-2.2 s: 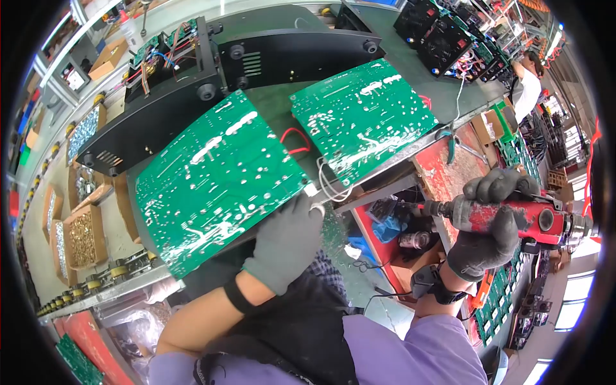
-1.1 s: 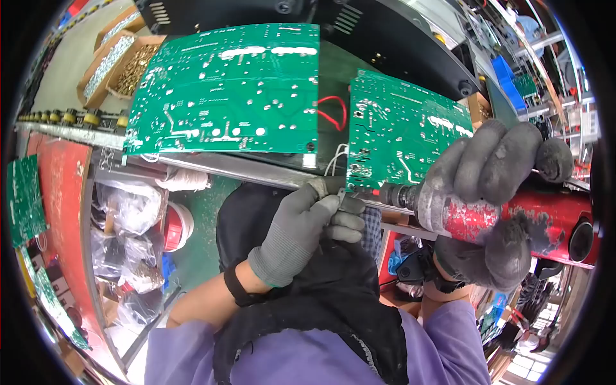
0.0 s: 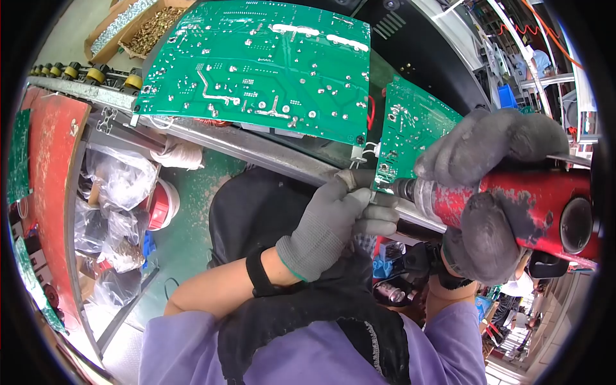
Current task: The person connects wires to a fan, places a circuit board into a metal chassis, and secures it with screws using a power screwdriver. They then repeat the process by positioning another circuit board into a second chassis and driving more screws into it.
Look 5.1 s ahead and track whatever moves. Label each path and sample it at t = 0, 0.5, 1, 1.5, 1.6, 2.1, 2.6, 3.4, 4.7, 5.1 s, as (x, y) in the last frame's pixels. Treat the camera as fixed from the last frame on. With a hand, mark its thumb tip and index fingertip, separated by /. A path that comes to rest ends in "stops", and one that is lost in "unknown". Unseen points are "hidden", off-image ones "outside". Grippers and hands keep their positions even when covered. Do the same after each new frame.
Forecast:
red power screwdriver: (501, 204) (495, 198) (494, 195) (501, 195) (503, 195) (506, 191) (515, 191) (518, 188) (534, 195) (560, 247)
left hand: (365, 191)/(378, 181) (368, 191)/(380, 181) (367, 193)/(382, 181) (370, 193)/(384, 182) (370, 194)/(383, 182) (369, 193)/(380, 178) (369, 192)/(380, 179) (364, 192)/(376, 181) (377, 207)/(373, 184) (339, 200)/(343, 167)
right hand: (467, 229)/(523, 119) (470, 224)/(501, 104) (467, 215)/(509, 106) (464, 218)/(515, 102) (470, 218)/(515, 97) (474, 193)/(517, 92) (468, 209)/(519, 102) (472, 204)/(521, 105) (452, 199)/(507, 131) (536, 260)/(576, 169)

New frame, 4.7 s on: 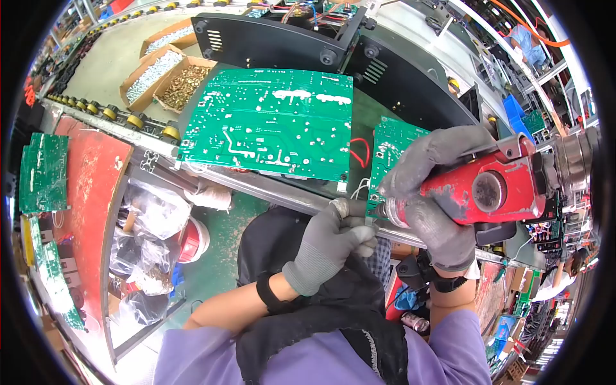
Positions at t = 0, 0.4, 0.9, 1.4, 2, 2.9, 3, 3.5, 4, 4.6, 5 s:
red power screwdriver: (467, 193) (493, 226) (491, 230) (503, 214) (514, 215) (505, 219) (507, 222) (512, 222) (516, 215) (524, 233) (532, 257)
dark green conveyor pallet: (366, 108) (366, 108) (374, 120) (271, 122) (360, 156) (389, 155) (389, 155) (389, 155) (389, 155) (395, 160) (398, 141)
left hand: (369, 228)/(367, 210) (338, 224)/(340, 198) (341, 233)/(343, 202) (281, 249)/(291, 236) (350, 123)/(356, 116) (313, 115)/(319, 112) (320, 112)/(328, 105) (394, 181)/(404, 147) (401, 185)/(438, 152) (378, 149)/(382, 139) (349, 159)/(366, 149)
right hand: (394, 207)/(430, 150) (463, 240)/(502, 158) (527, 251)/(531, 191) (532, 226)/(534, 168) (529, 209)/(527, 187) (528, 233)/(538, 192) (528, 242)/(541, 198) (520, 243)/(546, 197) (508, 233)/(543, 195) (533, 253)/(545, 225) (548, 273)/(556, 248)

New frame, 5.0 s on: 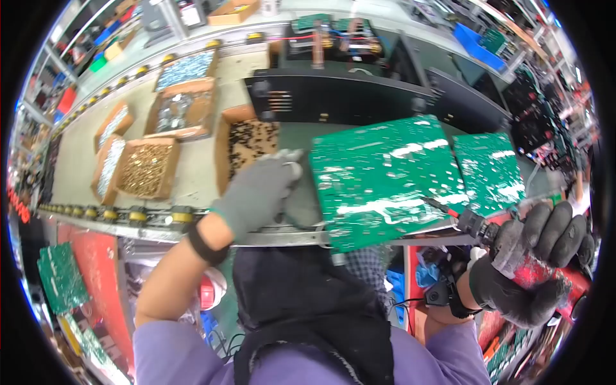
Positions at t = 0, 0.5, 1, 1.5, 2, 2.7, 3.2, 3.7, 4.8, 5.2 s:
red power screwdriver: (531, 267) (555, 256) (529, 219) (493, 219) (485, 213) (470, 201) (464, 204) stops
dark green conveyor pallet: (308, 159) (236, 148) stops
small metal L-bracket: hidden hidden hidden (374, 254) hidden hidden (409, 223) stops
left hand: (281, 189)/(294, 171) (155, 181)/(162, 176) (320, 301)/(310, 289) (378, 264)/(383, 246) (401, 242)/(407, 236) (412, 229)/(414, 231) (415, 228)/(417, 232) stops
right hand: (555, 291)/(569, 244) (572, 267)/(571, 246) (544, 227)/(555, 171) (509, 225)/(526, 156) (503, 218)/(523, 137) (473, 193)/(487, 132) (471, 200)/(485, 133) (468, 204)/(483, 134) stops

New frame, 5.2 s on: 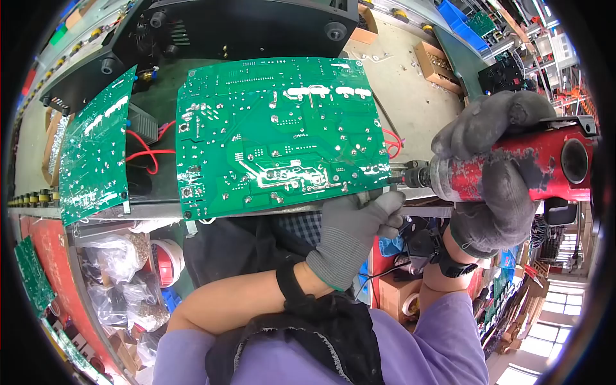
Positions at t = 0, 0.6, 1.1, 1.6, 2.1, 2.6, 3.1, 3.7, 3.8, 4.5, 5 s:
red power screwdriver: (503, 170) (503, 166) (501, 161) (541, 213) (489, 218) (505, 229) (505, 229) (505, 229) (505, 229) hidden hidden
green circuit board: (282, 138) (282, 138) (282, 138) (282, 138) (282, 138) (298, 127) (315, 170) hidden hidden outside (274, 23)
black metal chassis: (250, 29) (250, 29) (250, 29) (250, 29) (250, 29) (250, 29) (250, 29) (250, 29) outside (333, 7) (349, 15)
small metal L-bracket: (386, 190) (389, 189) (390, 190) (391, 191) (391, 191) (364, 204) (412, 144) hidden hidden outside (353, 41)
left hand: (394, 192)/(398, 200) (401, 192)/(402, 200) (403, 193)/(402, 198) (373, 244)/(378, 219) (259, 102)/(259, 62) (304, 65)/(281, 79) (348, 158)/(319, 124) unknown
right hand: (491, 173)/(507, 88) (493, 164)/(506, 82) (502, 168)/(513, 83) (545, 207)/(566, 168) (481, 228)/(497, 212) (438, 192)/(460, 145) (430, 172)/(396, 124) outside outside (348, 10)/(380, 15) (361, 0)/(389, 7)

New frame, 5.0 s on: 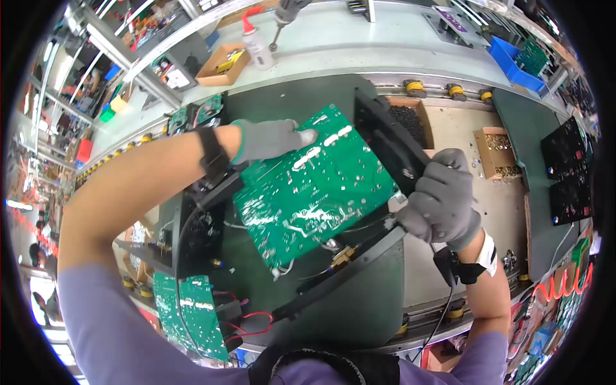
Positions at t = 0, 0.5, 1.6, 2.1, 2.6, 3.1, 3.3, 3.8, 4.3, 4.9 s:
green circuit board: (313, 188) (295, 193) stops
green circuit board: (189, 316) (189, 316) (187, 321) (77, 241) (114, 216) (164, 225) (178, 216) stops
black metal chassis: (183, 245) (183, 245) (183, 245) (181, 244) (195, 279) (188, 278) (184, 273) stops
dark green conveyor pallet: (322, 279) (272, 276) (319, 262) stops
left hand: (321, 136)/(298, 142) (140, 270)/(142, 239) (149, 315)/(146, 277) (61, 258)/(66, 240) (96, 213)/(102, 193) (137, 215)/(155, 207) (148, 219)/(167, 218) (155, 251)/(161, 237) (178, 242)/(182, 226) (155, 231)/(160, 229)
right hand: (394, 209)/(427, 213) (317, 348)/(299, 333) (236, 351)/(250, 324) (145, 251)/(144, 246) (158, 266)/(162, 275) (156, 262)/(158, 264) (140, 288)/(143, 275) (196, 311)/(193, 301) (217, 343)/(214, 338) outside

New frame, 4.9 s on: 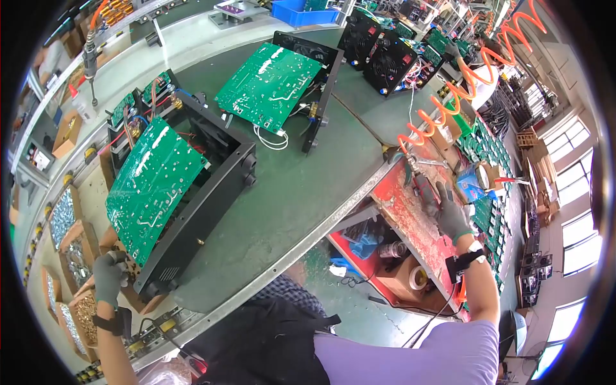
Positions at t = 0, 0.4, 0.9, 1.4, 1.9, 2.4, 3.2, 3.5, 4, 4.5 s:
red power screwdriver: (426, 193) (426, 189) (393, 225) (295, 269) (300, 273) (258, 313) (253, 326) (253, 324) (265, 309) (276, 310)
handful of black screws: hidden hidden (132, 290) (163, 276) (198, 258) stops
left hand: (121, 264)/(125, 258) (113, 269)/(113, 268) (129, 295)/(132, 289) (212, 279)/(211, 272) (210, 289)/(209, 285) (180, 297)/(196, 303) (180, 303)/(191, 301) (172, 302)/(190, 303) (102, 267)/(121, 263) (133, 236)/(145, 219)
right hand: (433, 213)/(438, 186) (434, 205)/(424, 201) (393, 230)/(398, 218) (291, 286)/(290, 263) (297, 299)/(294, 272) (266, 337)/(265, 308) (261, 350)/(260, 322) (260, 348)/(260, 322) (270, 338)/(268, 310) (281, 335)/(282, 312)

